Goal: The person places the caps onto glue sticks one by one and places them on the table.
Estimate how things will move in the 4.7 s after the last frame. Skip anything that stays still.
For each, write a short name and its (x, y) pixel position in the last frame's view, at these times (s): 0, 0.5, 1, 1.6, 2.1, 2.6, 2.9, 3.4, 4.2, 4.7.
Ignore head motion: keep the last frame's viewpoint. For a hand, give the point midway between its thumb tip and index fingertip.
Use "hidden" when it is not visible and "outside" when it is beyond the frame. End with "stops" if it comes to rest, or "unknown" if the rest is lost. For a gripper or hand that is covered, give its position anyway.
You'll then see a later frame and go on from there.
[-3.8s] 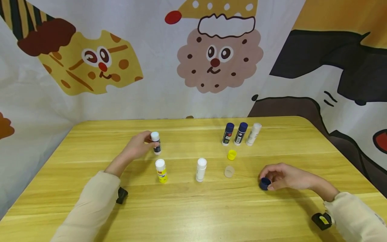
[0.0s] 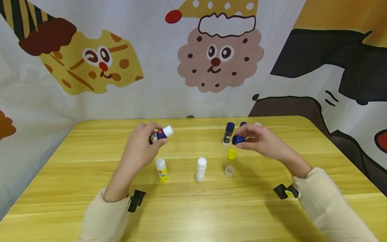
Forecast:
navy blue glue stick: (160, 134) (170, 136) (182, 139) (194, 144) (198, 147) (199, 148) (199, 149) (200, 149) stops
navy blue cap: (238, 140) (232, 139) (229, 139) (220, 143) (217, 145) (216, 146) (215, 147) stops
left hand: (165, 135) (176, 137) (188, 140) (201, 146) (204, 149) (206, 151) (206, 151) (207, 152) stops
right hand: (238, 142) (232, 141) (228, 141) (220, 145) (216, 148) (215, 151) stops

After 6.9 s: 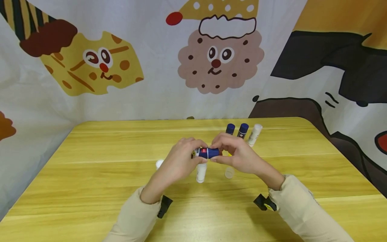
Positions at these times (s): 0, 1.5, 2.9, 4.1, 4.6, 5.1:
navy blue glue stick: (201, 153) (205, 149) (230, 143) (266, 137) stops
navy blue cap: (213, 153) (219, 145) (245, 134) (275, 129) stops
left hand: (209, 156) (206, 148) (172, 142) (152, 145) (146, 146) (143, 150)
right hand: (213, 157) (219, 147) (246, 136) (276, 126) stops

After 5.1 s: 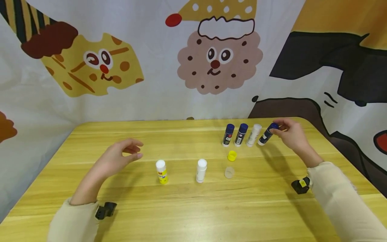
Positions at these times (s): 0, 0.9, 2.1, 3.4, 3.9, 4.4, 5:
left hand: (143, 150) (146, 157) (157, 167) (163, 169) (164, 171) stops
right hand: (274, 125) (272, 126) (277, 128) (244, 149) (235, 154) (233, 156) (234, 157)

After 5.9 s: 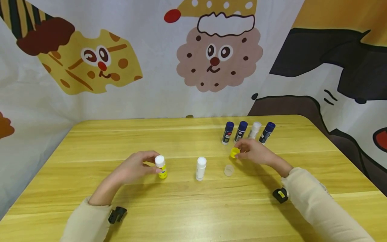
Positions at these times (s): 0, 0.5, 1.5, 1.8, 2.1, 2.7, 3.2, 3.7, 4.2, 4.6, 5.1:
yellow glue stick: (161, 167) (161, 163) (163, 148) (167, 146) (172, 147) (182, 149) (187, 154) (190, 156) (191, 157) stops
yellow cap: (235, 153) (239, 146) (235, 140) (231, 140) (227, 143) (217, 148) (210, 152) (209, 154) (209, 155) (209, 155) (208, 158)
left hand: (163, 168) (164, 161) (169, 149) (174, 147) (178, 148) (188, 151) (194, 156) (196, 159) (198, 160) stops
right hand: (236, 154) (240, 147) (233, 141) (230, 142) (227, 147) (216, 152) (210, 155) (208, 157) (208, 158) (207, 159) (206, 161)

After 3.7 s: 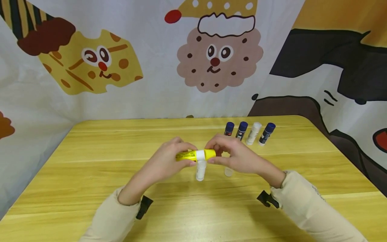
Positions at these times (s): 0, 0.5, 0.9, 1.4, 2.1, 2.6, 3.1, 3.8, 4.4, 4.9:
yellow glue stick: (190, 156) (192, 157) (192, 157) (193, 158) (192, 159) (193, 158) (193, 159) (191, 160) (191, 156) (198, 151)
yellow cap: (210, 155) (210, 155) (209, 155) (208, 158) (207, 159) (207, 158) (207, 159) (207, 160) (210, 155) (219, 149)
right hand: (208, 158) (209, 158) (208, 160) (207, 161) (205, 163) (205, 162) (205, 163) (205, 163) (209, 159) (218, 153)

